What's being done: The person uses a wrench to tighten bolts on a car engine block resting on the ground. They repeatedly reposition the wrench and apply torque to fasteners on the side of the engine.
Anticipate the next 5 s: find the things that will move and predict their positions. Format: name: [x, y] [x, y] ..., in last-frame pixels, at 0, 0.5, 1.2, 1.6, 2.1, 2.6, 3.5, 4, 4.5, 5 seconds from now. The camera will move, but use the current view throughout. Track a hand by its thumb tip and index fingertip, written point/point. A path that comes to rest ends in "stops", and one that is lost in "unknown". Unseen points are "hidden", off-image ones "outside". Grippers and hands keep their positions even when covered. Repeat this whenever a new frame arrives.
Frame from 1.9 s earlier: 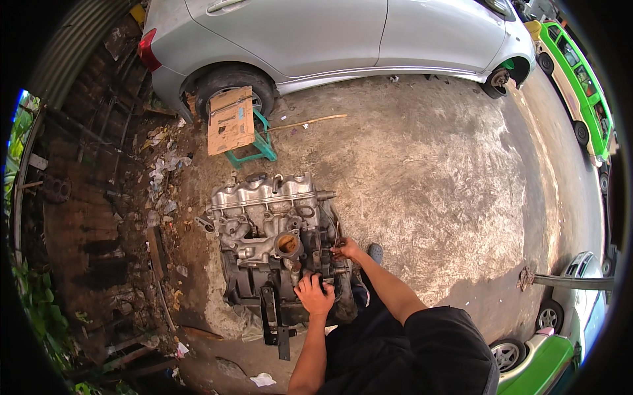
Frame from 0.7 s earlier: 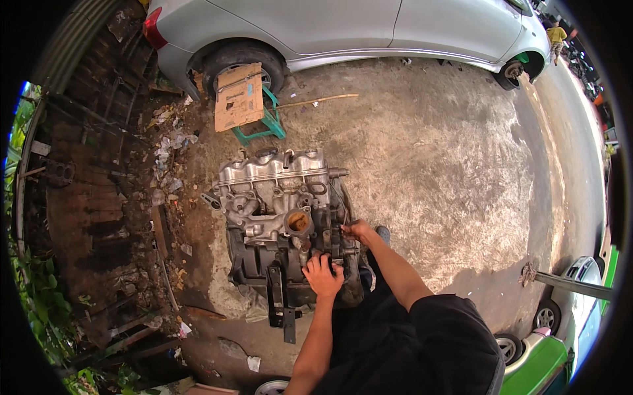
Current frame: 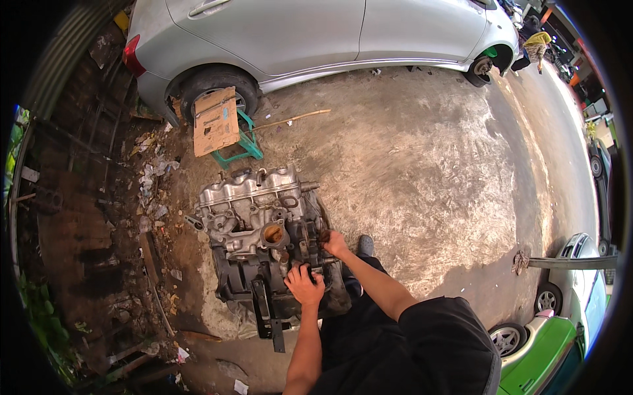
Y-shaped socket wrench: [325, 238] [323, 245] [355, 239] [339, 227] [327, 223] [322, 224] [333, 251] [339, 225] [327, 224] [323, 228]
right hand: [321, 244]/[322, 239] [321, 250]/[321, 238] [351, 237]/[354, 238] [333, 224]/[337, 229] [322, 223]/[327, 227] [319, 225]/[323, 230] [331, 253]/[334, 245] [333, 222]/[337, 231] [320, 223]/[327, 226] [320, 225]/[325, 228]

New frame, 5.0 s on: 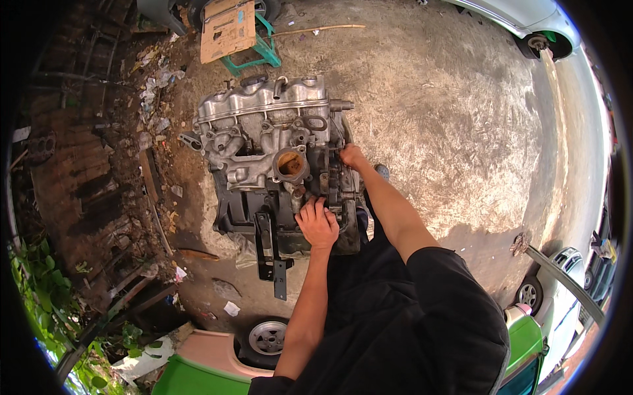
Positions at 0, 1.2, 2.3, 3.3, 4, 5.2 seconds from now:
Y-shaped socket wrench: [342, 152] [352, 186] [347, 152] [345, 182] [368, 156] [346, 154]
right hand: [339, 149]/[344, 152] [347, 184]/[352, 180] [343, 149]/[344, 158] [341, 179]/[346, 175] [364, 155]/[365, 157] [340, 157]/[343, 165]

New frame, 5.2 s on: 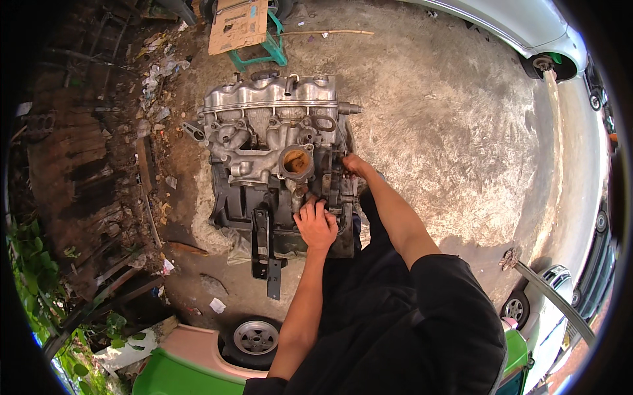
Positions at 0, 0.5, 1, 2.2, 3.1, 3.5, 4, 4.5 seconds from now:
Y-shaped socket wrench: [346, 158] [347, 158] [346, 157] [360, 162] [347, 154] [348, 171] [361, 181] [360, 162]
right hand: [340, 160]/[342, 168] [342, 159]/[346, 161] [338, 157]/[348, 157] [354, 155]/[355, 166] [340, 152]/[346, 160] [340, 171]/[349, 164] [357, 180]/[361, 178] [360, 155]/[356, 164]

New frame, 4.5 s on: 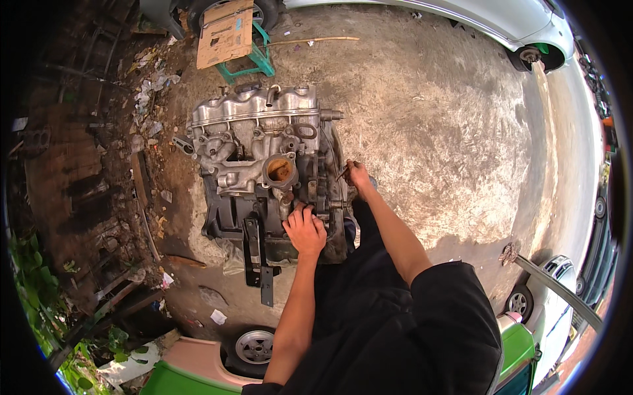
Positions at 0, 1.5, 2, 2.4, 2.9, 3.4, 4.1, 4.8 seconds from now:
Y-shaped socket wrench: [349, 168] [337, 181] [356, 186] [356, 176] [348, 164] [337, 165] [336, 164] [351, 181]
right hand: [348, 160]/[345, 169] [330, 178]/[339, 173] [350, 187]/[354, 183] [350, 175]/[350, 175] [342, 161]/[344, 171] [331, 164]/[335, 172] [328, 167]/[339, 163] [342, 181]/[347, 177]

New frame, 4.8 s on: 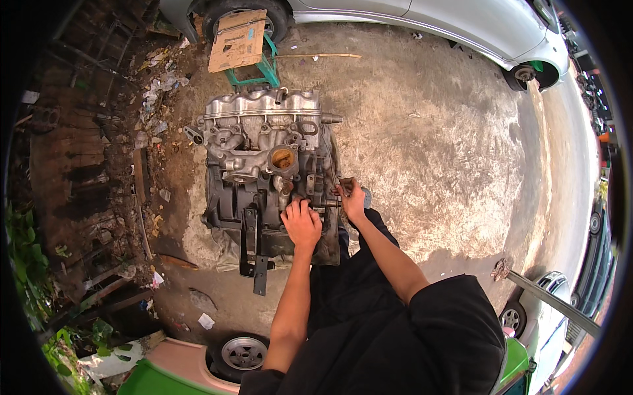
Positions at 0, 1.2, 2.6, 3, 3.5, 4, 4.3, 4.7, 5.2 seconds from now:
Y-shaped socket wrench: [346, 185] [333, 170] [355, 182] [344, 175] [338, 171] [335, 166] [332, 191] [343, 187] [337, 184]
right hand: [338, 185]/[343, 181] [327, 170]/[331, 175] [348, 180]/[347, 184] [337, 171]/[339, 180] [330, 170]/[338, 173] [327, 165]/[336, 168] [327, 192]/[332, 188] [336, 183]/[336, 186] [326, 185]/[329, 187]

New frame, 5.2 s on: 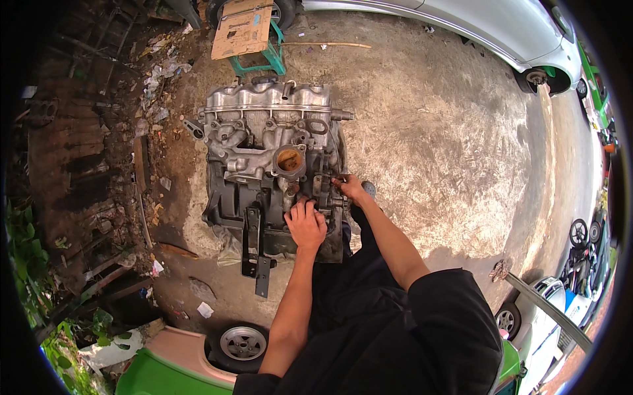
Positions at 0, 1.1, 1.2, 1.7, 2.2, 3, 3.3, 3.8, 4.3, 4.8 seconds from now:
Y-shaped socket wrench: [342, 180] [380, 180] [383, 176] [412, 136] [397, 74] outside outside [259, 2] [260, 18] [260, 3]
small dark engine bolt: [333, 180] [360, 174] [364, 171] [393, 140] [381, 84] [285, 25] [264, 17] [233, 33] [240, 52] hidden
left hand: [315, 212]/[313, 203] [316, 208]/[311, 199] [318, 210]/[311, 200] [394, 157]/[386, 143] [388, 86]/[381, 86] [293, 18]/[290, 23] [268, 10]/[264, 16] [236, 27]/[233, 31] [242, 50]/[239, 53] [241, 36]/[242, 38]
right hand: [331, 180]/[334, 183] [370, 176]/[367, 178] [373, 172]/[370, 173] [403, 139]/[399, 139] [391, 81]/[387, 77] outside/[316, 4] outside [253, 2]/[257, 6] [256, 20]/[259, 22] [256, 4]/[259, 8]

